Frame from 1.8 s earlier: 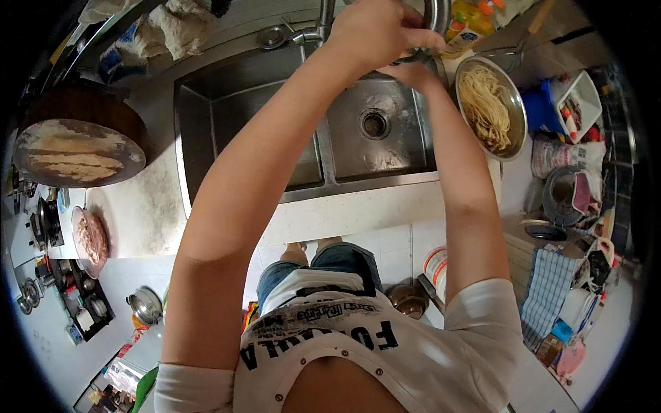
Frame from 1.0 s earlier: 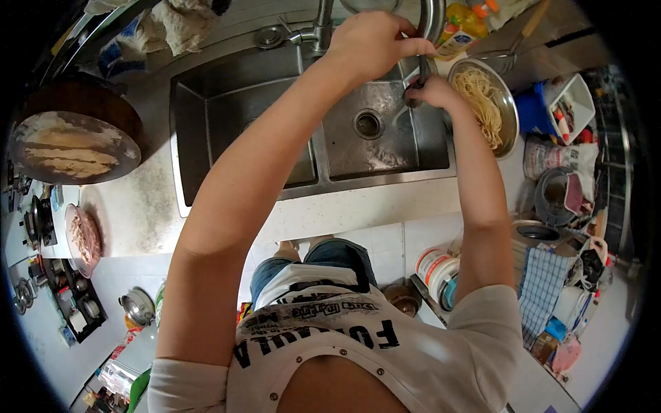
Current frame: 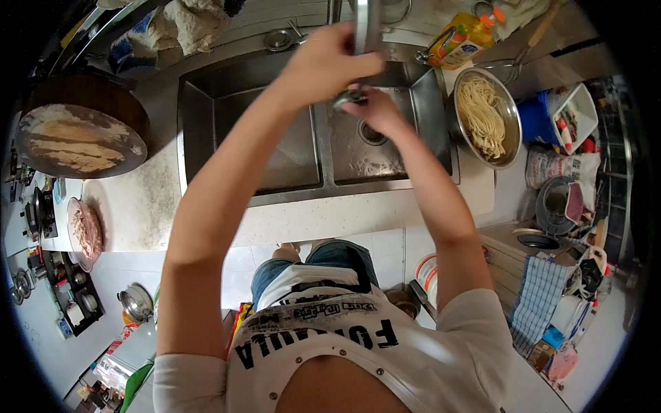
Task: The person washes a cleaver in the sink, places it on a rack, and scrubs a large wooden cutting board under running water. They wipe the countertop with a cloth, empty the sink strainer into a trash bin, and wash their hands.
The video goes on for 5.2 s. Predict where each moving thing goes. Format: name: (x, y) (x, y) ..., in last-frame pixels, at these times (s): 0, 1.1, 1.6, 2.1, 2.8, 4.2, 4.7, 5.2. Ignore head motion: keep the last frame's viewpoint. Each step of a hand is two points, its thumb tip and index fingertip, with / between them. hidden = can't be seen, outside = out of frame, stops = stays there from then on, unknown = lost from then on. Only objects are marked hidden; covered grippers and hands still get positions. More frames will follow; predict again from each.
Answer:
steel gooseneck faucet: (366, 26) outside stops
metal sink strainer basket: (372, 134) (372, 134) (370, 127) (371, 130) (334, 145) (301, 312) (291, 322) (250, 259)
left hand: (378, 62)/(367, 51) (238, 155)/(240, 155) (245, 189)/(243, 187) (292, 209)/(290, 206) (280, 293)/(279, 290) (333, 335)/(332, 332) (323, 351)/(322, 348) (279, 351)/(280, 349)
right hand: (343, 110)/(353, 91) (299, 46)/(298, 31) (366, 142)/(366, 134) (366, 132)/(368, 135) (349, 162)/(346, 155) (300, 311)/(301, 311) (295, 318)/(295, 318) (280, 258)/(275, 250)

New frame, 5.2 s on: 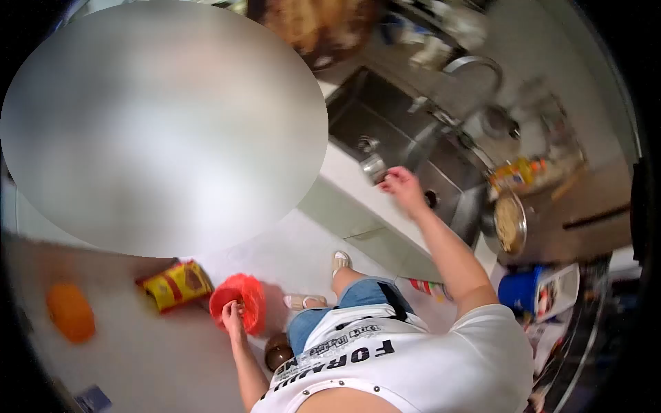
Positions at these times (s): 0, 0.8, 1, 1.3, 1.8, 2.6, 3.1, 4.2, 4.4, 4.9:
metal sink strainer basket: (373, 167) (440, 194) stops
chrome faucet lever: (457, 113) (457, 113) (461, 114) (456, 106) (455, 107) stops
left hand: (241, 302)/(242, 301) (376, 162)/(373, 164) (400, 136)/(400, 140) (404, 120)/(407, 123) (417, 115)/(423, 118) (355, 142)/(352, 143) (371, 94)/(371, 93) (356, 116)/(354, 112) stops
right hand: (402, 180)/(398, 176) (454, 150)/(454, 149) (452, 111)/(460, 109) (441, 110)/(440, 109) (420, 113)/(417, 115) (459, 117)/(458, 113) (451, 110)/(449, 101) (345, 138)/(352, 128) (360, 154)/(365, 144) (377, 139)/(384, 128)

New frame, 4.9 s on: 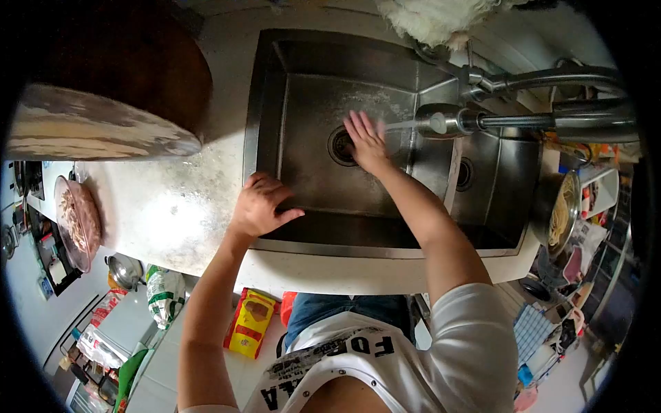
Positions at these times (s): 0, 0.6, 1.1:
left hand: (302, 212)/(289, 194) (296, 199)/(289, 190) (414, 109)/(416, 106)
right hand: (349, 146)/(350, 121) (381, 155)/(379, 141) (460, 73)/(455, 57)

